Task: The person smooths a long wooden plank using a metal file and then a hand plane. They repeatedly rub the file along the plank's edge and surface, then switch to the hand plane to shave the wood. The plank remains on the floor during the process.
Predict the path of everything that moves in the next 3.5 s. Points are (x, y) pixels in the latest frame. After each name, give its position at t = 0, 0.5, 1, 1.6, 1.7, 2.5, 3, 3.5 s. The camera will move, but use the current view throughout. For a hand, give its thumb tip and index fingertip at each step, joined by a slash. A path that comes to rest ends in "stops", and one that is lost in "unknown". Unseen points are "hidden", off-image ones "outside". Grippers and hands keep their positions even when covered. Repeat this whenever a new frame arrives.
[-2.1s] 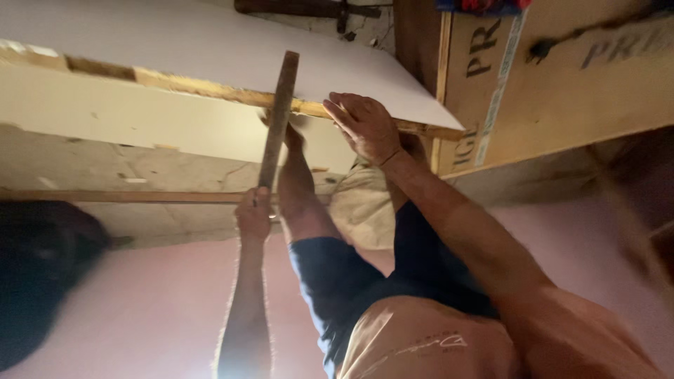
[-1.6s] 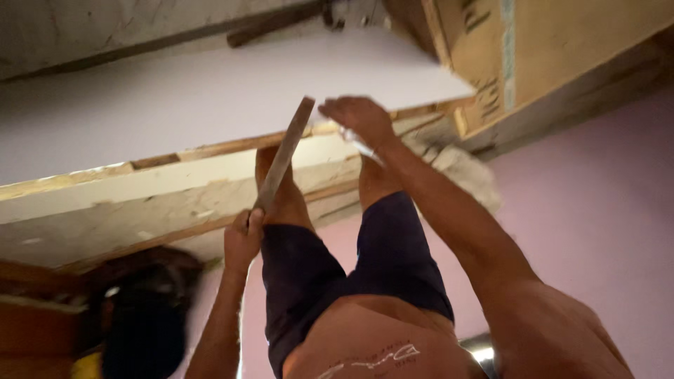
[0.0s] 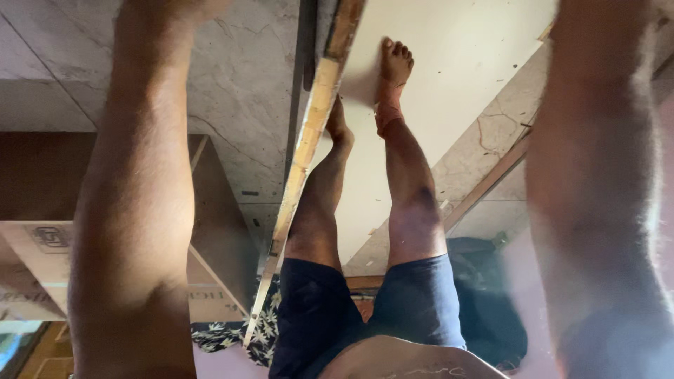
long flat metal file: hidden hidden (272, 74) (293, 78) (346, 94) (319, 97) (358, 144) (349, 136)

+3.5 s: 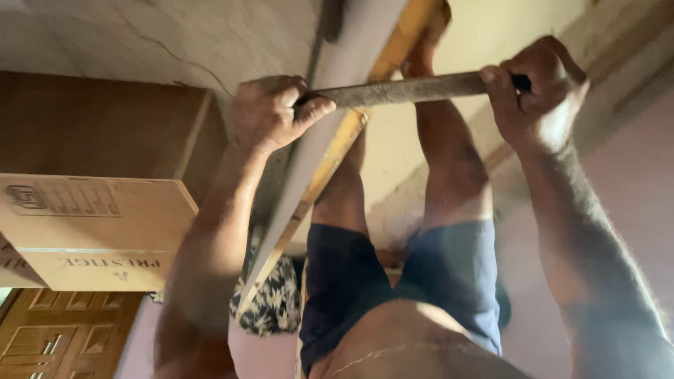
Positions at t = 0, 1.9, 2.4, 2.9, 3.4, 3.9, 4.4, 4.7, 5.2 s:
long flat metal file: (403, 91) hidden hidden hidden (296, 175) (271, 174) (241, 173) (309, 174) (310, 175)

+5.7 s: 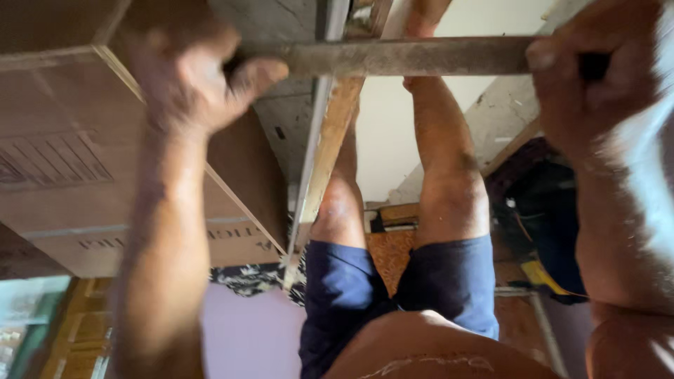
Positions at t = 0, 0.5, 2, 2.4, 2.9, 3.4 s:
long flat metal file: (405, 57) (394, 61) (371, 100) (359, 149) (348, 142) (323, 148)
left hand: (271, 78)/(225, 70) (265, 77)/(218, 69) (282, 114)/(232, 110) (285, 154)/(250, 148) (277, 158)/(246, 149) (259, 172)/(227, 175)
right hand: (554, 43)/(559, 47) (533, 49)/(539, 54) (485, 97)/(495, 108) (443, 132)/(455, 141) (426, 137)/(438, 146) (397, 146)/(411, 141)

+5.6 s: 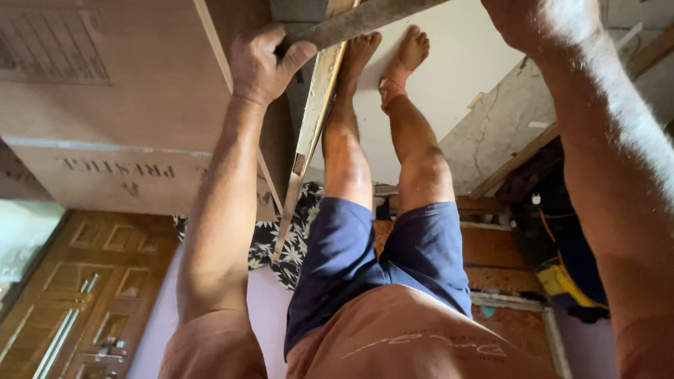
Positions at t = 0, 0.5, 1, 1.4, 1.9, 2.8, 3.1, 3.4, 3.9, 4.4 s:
long flat metal file: (379, 13) (298, 18) (274, 2) (347, 40) (331, 58) (355, 125) (332, 102) (337, 110) (323, 113) (315, 117)
left hand: (315, 56)/(278, 56) (251, 38)/(223, 46) (246, 11)/outside (264, 46)/(227, 43) (263, 60)/(228, 51) (304, 128)/(272, 120) (281, 102)/(247, 101) (278, 110)/(249, 103) (268, 113)/(241, 103) (260, 121)/(240, 118)

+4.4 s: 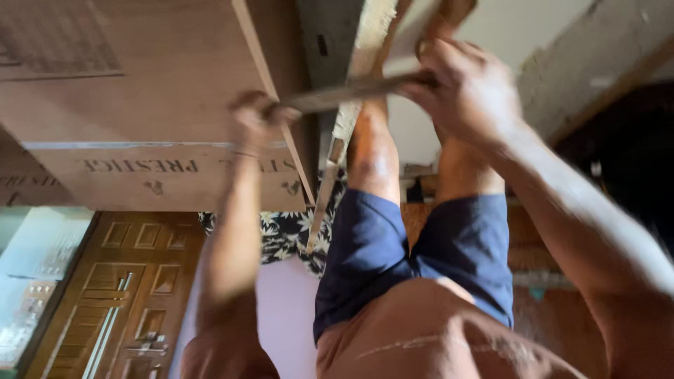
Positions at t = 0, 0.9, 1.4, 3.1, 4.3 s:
long flat metal file: (350, 93) (370, 120) (362, 134) hidden (340, 258)
left hand: (286, 104)/(263, 102) (321, 132)/(290, 129) (319, 150)/(292, 148) (482, 245)/(463, 214) (353, 277)/(366, 269)
right hand: (403, 93)/(435, 75) (424, 126)/(447, 107) (407, 136)/(428, 122) (618, 170)/(617, 158) (513, 249)/(529, 230)

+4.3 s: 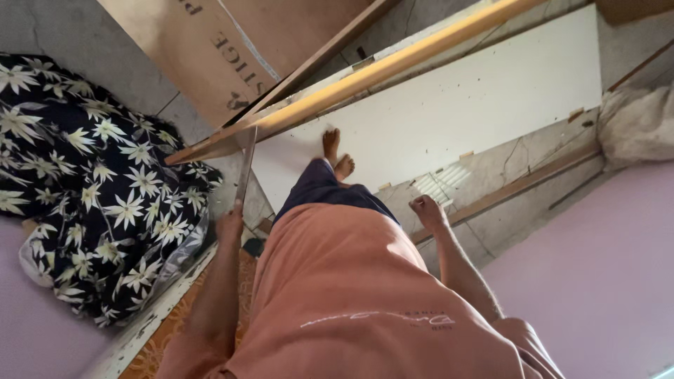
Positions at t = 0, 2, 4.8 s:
long flat metal file: (246, 168) (295, 108) hidden
left hand: (243, 191)/(241, 210) (265, 110)/(251, 113) unknown
right hand: (405, 196)/(412, 195) (355, 121)/(345, 123) unknown

